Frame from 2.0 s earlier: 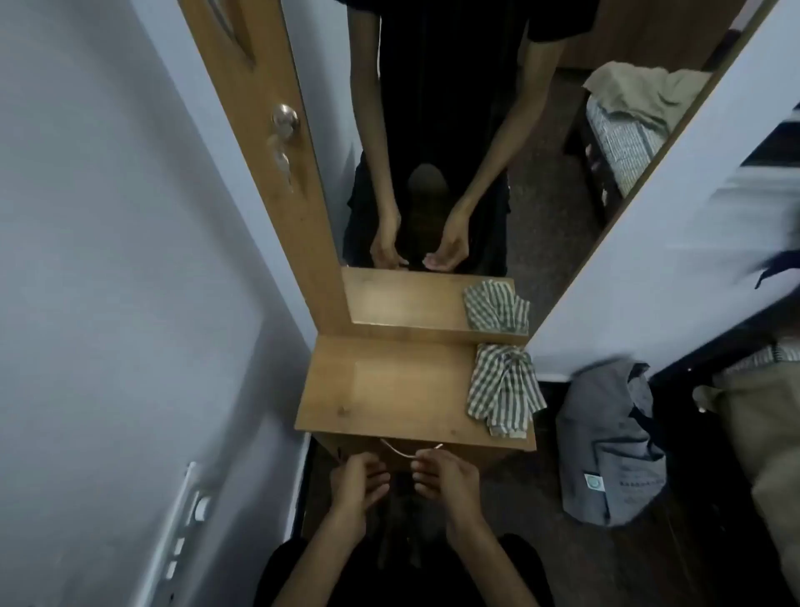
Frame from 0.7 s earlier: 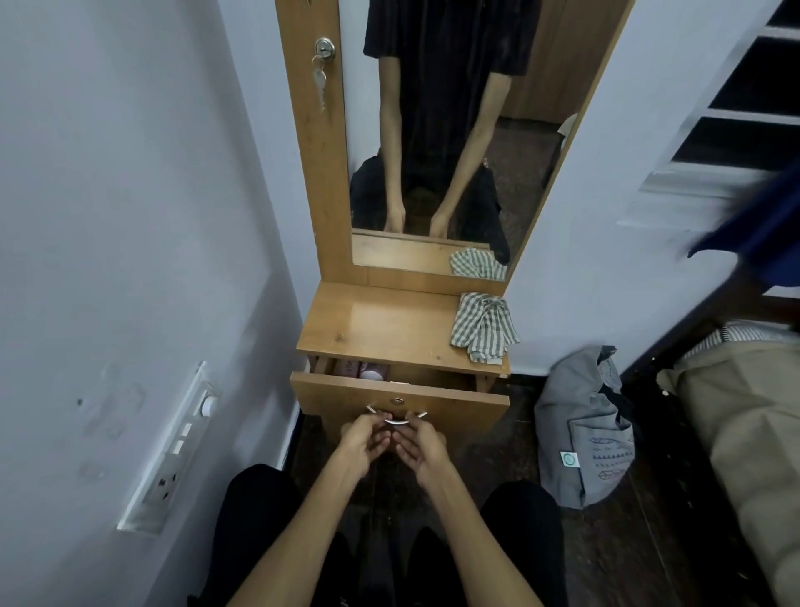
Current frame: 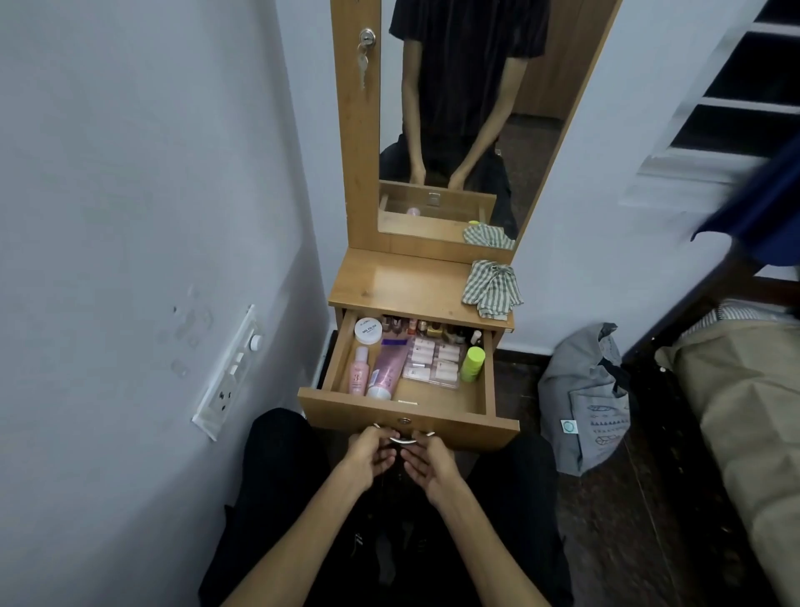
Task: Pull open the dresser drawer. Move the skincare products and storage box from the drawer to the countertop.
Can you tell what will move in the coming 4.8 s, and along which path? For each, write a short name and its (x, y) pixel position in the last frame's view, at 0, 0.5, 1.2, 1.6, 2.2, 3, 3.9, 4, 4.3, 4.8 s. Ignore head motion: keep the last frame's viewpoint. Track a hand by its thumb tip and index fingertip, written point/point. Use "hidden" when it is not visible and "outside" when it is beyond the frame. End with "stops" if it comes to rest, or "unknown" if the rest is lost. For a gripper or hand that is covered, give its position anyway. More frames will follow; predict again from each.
small pink bottle with white cap: (359, 373) (359, 373) (359, 373) (359, 373) (364, 372) (369, 371) (354, 257) (353, 249) (340, 231) (347, 225)
pink lotion tube: (388, 368) (388, 368) (388, 368) (388, 368) (388, 368) (398, 369) (392, 243) (388, 233) (378, 227) (372, 224)
left hand: (394, 438)/(397, 436) (390, 464)/(396, 459) (382, 461)/(386, 464) (385, 418)/(388, 417) (370, 366)/(369, 367) (375, 384)/(366, 382) (370, 267)/(356, 271) (367, 257)/(354, 260) (346, 225)/(343, 240) (355, 228)/(349, 233)
right hand: (411, 437)/(408, 437) (409, 461)/(405, 460) (406, 463)/(398, 473) (402, 422)/(393, 426) (403, 379)/(404, 391) (379, 386)/(390, 395) (371, 272)/(395, 264) (368, 260)/(392, 251) (363, 247)/(383, 237) (360, 245)/(379, 238)

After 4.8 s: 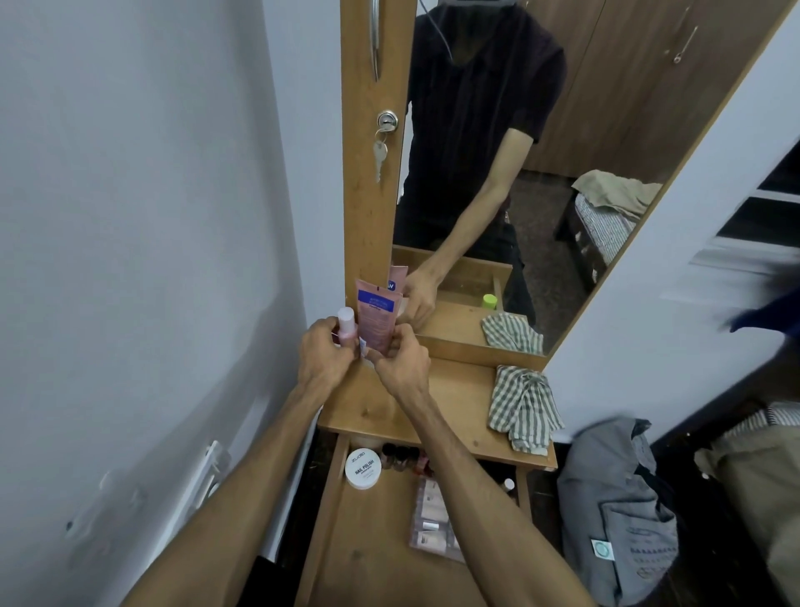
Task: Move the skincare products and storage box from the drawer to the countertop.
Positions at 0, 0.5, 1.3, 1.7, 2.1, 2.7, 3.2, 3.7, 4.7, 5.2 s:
round white jar: (362, 468) (362, 468) (362, 468) (362, 468) (366, 465) (362, 471) (358, 434) (351, 375) stops
left hand: (356, 328)/(347, 331) (356, 332)/(350, 337) (360, 439)/(363, 440) (355, 500)/(358, 475) (353, 490)/(355, 469) (360, 489)/(361, 464) (369, 464)/(360, 427) (362, 391)/(347, 366) (399, 505)/(403, 500) (435, 550)/(428, 553)
right hand: (361, 351)/(384, 340) (363, 356)/(386, 339) (385, 465)/(383, 464) (379, 498)/(372, 505) (365, 481)/(373, 481) (369, 479)/(374, 482) (377, 440)/(380, 442) (381, 416)/(366, 401) (436, 505)/(426, 520) (487, 569)/(491, 584)

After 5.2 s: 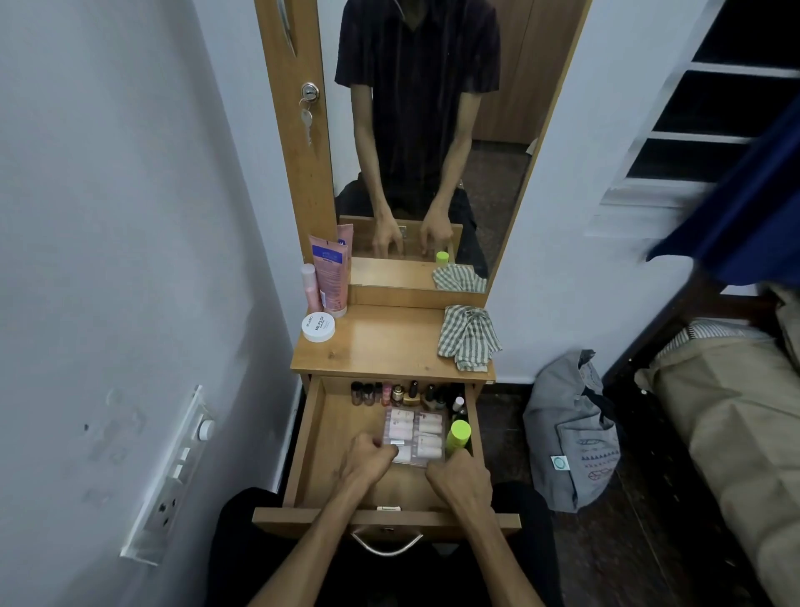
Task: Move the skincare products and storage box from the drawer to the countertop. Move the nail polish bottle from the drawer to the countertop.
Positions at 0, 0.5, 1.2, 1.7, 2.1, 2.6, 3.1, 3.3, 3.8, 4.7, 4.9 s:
clear plastic storage box: (414, 437) (411, 444) (391, 439) (385, 345) (381, 328) (379, 319) stops
lime green bottle: (458, 437) (458, 437) (458, 437) (458, 437) (458, 437) (458, 437) (458, 437) (458, 437) (458, 435) (428, 437) (421, 429)
left hand: (396, 451)/(393, 458) (392, 447)/(385, 453) (359, 438)/(358, 430) (356, 355)/(354, 349) (364, 344)/(368, 333) (369, 337)/(367, 325) (363, 356)/(357, 338) (373, 391)/(382, 385) (437, 443)/(440, 435) (442, 446)/(436, 432) (433, 442)/(426, 426)
right hand: (438, 460)/(444, 472) (429, 457)/(437, 478) (409, 463)/(419, 457) (407, 359)/(418, 346) (401, 340)/(410, 327) (402, 333)/(407, 320) (402, 345)/(403, 334) (410, 377)/(405, 372) (463, 437)/(471, 417) (461, 415)/(467, 413) (461, 421)/(464, 419)

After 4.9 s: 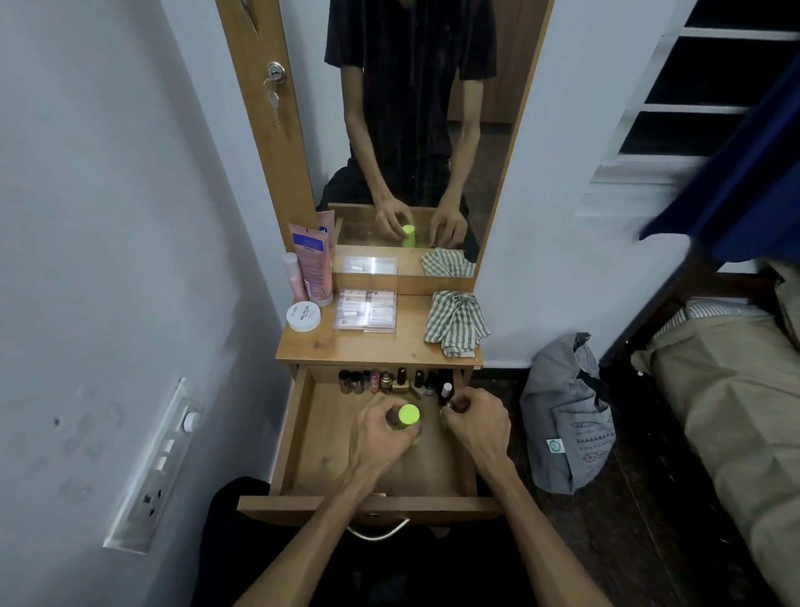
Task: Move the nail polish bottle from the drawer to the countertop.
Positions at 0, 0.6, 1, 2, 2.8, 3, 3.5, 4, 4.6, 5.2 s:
lime green bottle: (408, 415) (408, 346) (410, 306) (407, 281) stops
green nail polish with black cap: (456, 404) (425, 372) (425, 328) (421, 287) stops
beige nail polish with dark cap: (419, 383) (419, 383) (419, 383) (419, 383) (418, 382) (418, 382) (418, 381) (422, 390) (411, 369) (409, 304)
black nail polish with white cap: (446, 393) (446, 393) (446, 393) (446, 393) (447, 391) (447, 390) (448, 389) (446, 394) (432, 379) (427, 300)
left hand: (418, 428)/(412, 413) (416, 346)/(408, 330) (417, 309)/(410, 294) (412, 283)/(402, 267) (422, 357)/(422, 357) (422, 385)/(420, 377) (422, 380)/(417, 370) (428, 385)/(422, 382) (413, 355)/(404, 357) (411, 290)/(406, 293)
right hand: (447, 407)/(451, 405) (429, 352)/(438, 356) (422, 306)/(430, 310) (428, 285)/(426, 270) (436, 361)/(438, 360) (446, 384)/(446, 380) (448, 388)/(451, 386) (446, 394)/(449, 392) (435, 372)/(441, 372) (426, 293)/(433, 294)

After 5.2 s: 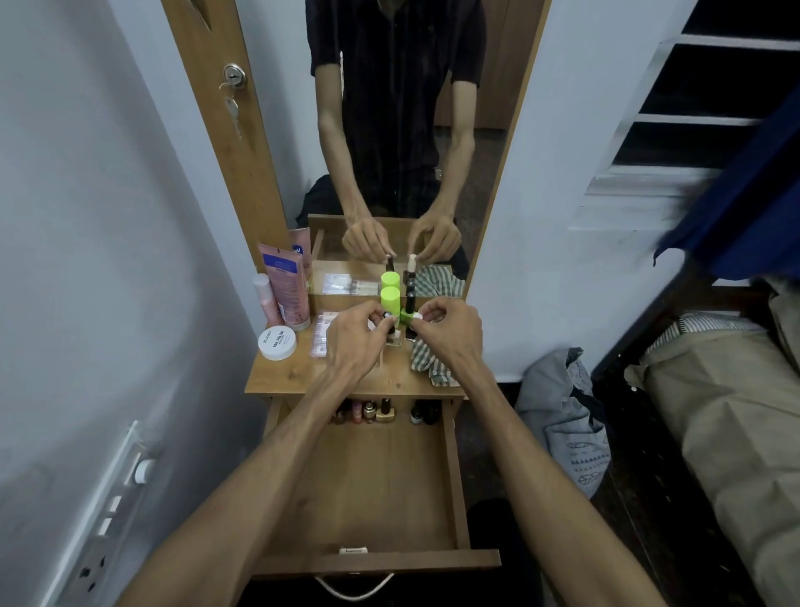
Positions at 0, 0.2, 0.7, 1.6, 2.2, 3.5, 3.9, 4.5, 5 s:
coral pink nail polish: (356, 412) (356, 412) (356, 412) (356, 412) (356, 411) (373, 380) (388, 336) stops
gold nail polish with black cap: (385, 412) (385, 412) (385, 412) (385, 410) (386, 410) (399, 371) (404, 334) stops
left hand: (395, 316)/(389, 318) (395, 314)/(390, 315) (397, 310)/(386, 312) (372, 409)/(372, 407) (355, 412)/(347, 405) (376, 371)/(367, 368) (389, 332)/(384, 328) (388, 327)/(386, 322) (379, 337)/(375, 333)
right hand: (412, 319)/(419, 320) (409, 316)/(412, 313) (406, 310)/(411, 309) (392, 412)/(392, 412) (377, 407)/(387, 405) (405, 357)/(409, 360) (410, 321)/(412, 323) (402, 320)/(408, 315) (411, 337)/(410, 334)

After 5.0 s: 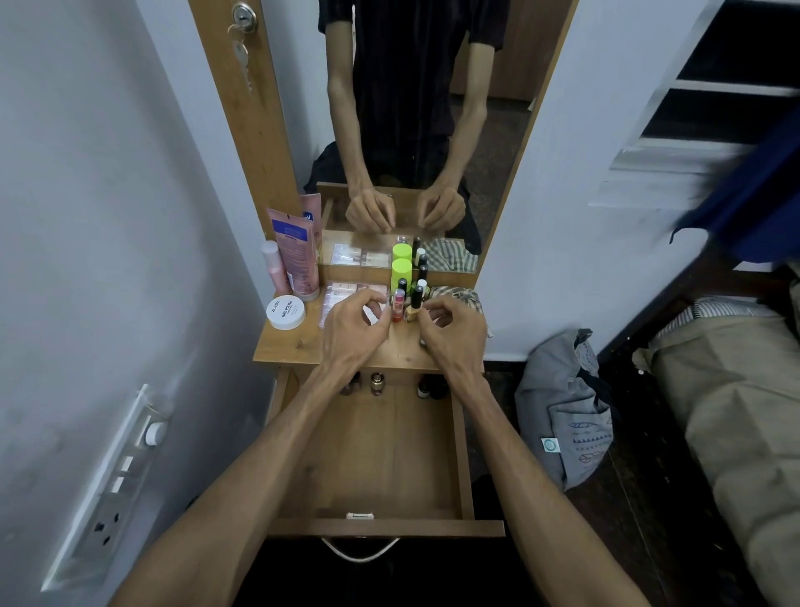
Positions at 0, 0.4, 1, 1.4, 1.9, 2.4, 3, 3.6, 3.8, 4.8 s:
brown nail polish with dark cap: hidden hidden (330, 380) (332, 387) (331, 402) (359, 386) (399, 311) (400, 312) (401, 313) (400, 320)
grey nail polish with dark cap: hidden hidden (345, 383) (345, 390) (345, 403) (375, 391) (414, 314) (415, 313) (415, 314) (415, 321)
left hand: (390, 309)/(386, 305) (333, 376)/(335, 379) (327, 390)/(329, 371) (333, 389)/(328, 381) (335, 408)/(332, 394) (361, 397)/(356, 382) (403, 320)/(400, 305) (404, 319)/(396, 305) (403, 324)/(395, 306) (361, 382)/(351, 380)
right hand: (423, 310)/(422, 308) (381, 378)/(382, 377) (338, 386)/(343, 368) (340, 391)/(342, 379) (339, 408)/(346, 401) (367, 397)/(373, 384) (412, 316)/(421, 305) (411, 313)/(422, 298) (415, 320)/(426, 304) (370, 381)/(380, 385)

